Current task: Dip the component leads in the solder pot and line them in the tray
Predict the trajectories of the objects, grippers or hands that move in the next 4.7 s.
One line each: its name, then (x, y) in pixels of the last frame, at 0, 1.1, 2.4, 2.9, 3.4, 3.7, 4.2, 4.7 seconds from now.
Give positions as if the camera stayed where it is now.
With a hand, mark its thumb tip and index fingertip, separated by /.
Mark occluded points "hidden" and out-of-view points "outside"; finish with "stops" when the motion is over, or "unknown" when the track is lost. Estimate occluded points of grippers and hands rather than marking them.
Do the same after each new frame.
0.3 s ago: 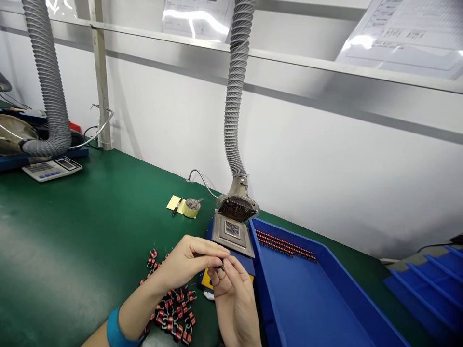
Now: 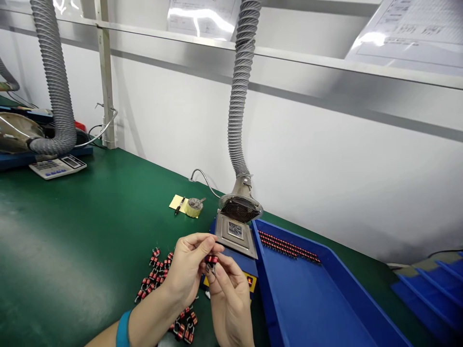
small bunch of red and black inductors: (211, 260) (231, 284) (214, 269) (213, 272) (210, 268) stops
left hand: (217, 233)/(216, 236) (242, 306)/(245, 258) (233, 270)/(233, 282) (235, 271)/(231, 289) (231, 266)/(230, 282) (230, 265)/(228, 281) (226, 260)/(225, 275) (229, 264)/(225, 279)
right hand: (217, 263)/(216, 253) (276, 269)/(265, 274) (235, 272)/(229, 280) (246, 274)/(240, 289) (242, 277)/(239, 272) (244, 277)/(243, 270) (240, 279)/(240, 265) (238, 289)/(232, 276)

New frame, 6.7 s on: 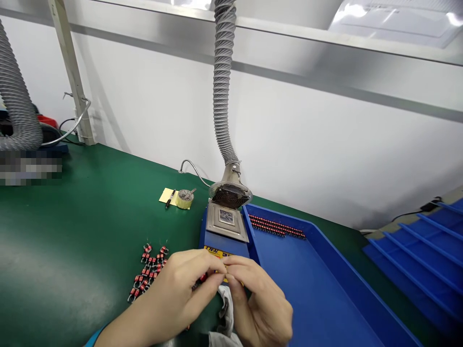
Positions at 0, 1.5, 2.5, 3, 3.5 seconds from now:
small bunch of red and black inductors: (203, 279) (199, 275) (198, 267) (206, 254) (192, 263)
left hand: (217, 268)/(224, 284) (218, 267)/(222, 283) (224, 266)/(223, 275) (219, 257)/(222, 248) (179, 213)/(180, 221)
right hand: (228, 274)/(221, 278) (230, 275)/(228, 275) (258, 266)/(255, 282) (212, 259)/(212, 249) (200, 262)/(199, 259)

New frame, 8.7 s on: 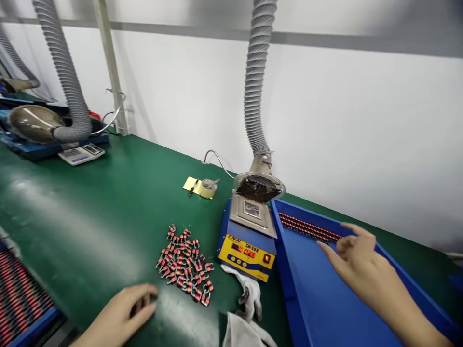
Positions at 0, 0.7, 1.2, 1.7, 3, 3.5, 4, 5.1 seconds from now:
small bunch of red and black inductors: hidden hidden hidden (151, 271) (230, 232) (241, 251) (240, 249) (238, 243)

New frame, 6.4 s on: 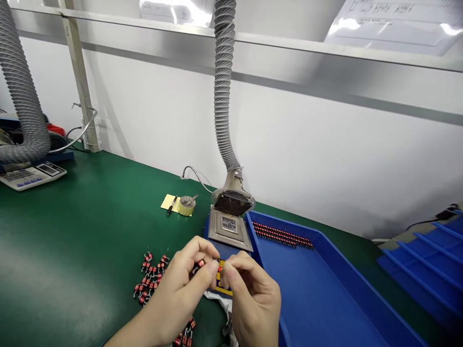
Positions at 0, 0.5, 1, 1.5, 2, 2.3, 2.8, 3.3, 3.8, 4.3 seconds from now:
left hand: (218, 255)/(218, 269) (221, 261)/(222, 277) (220, 265)/(221, 281) (219, 259)/(218, 275) (221, 260)/(215, 278) (219, 265)/(220, 283) (216, 266)/(222, 282) (216, 270)/(221, 288) (217, 270)/(222, 285) (218, 273)/(223, 291)
right hand: (225, 263)/(220, 271) (222, 265)/(222, 275) (223, 268)/(223, 278) (221, 268)/(221, 275) (223, 270)/(223, 285) (232, 276)/(225, 268) (246, 268)/(234, 286) (229, 273)/(223, 284) (230, 269)/(226, 293) (232, 270)/(227, 296)

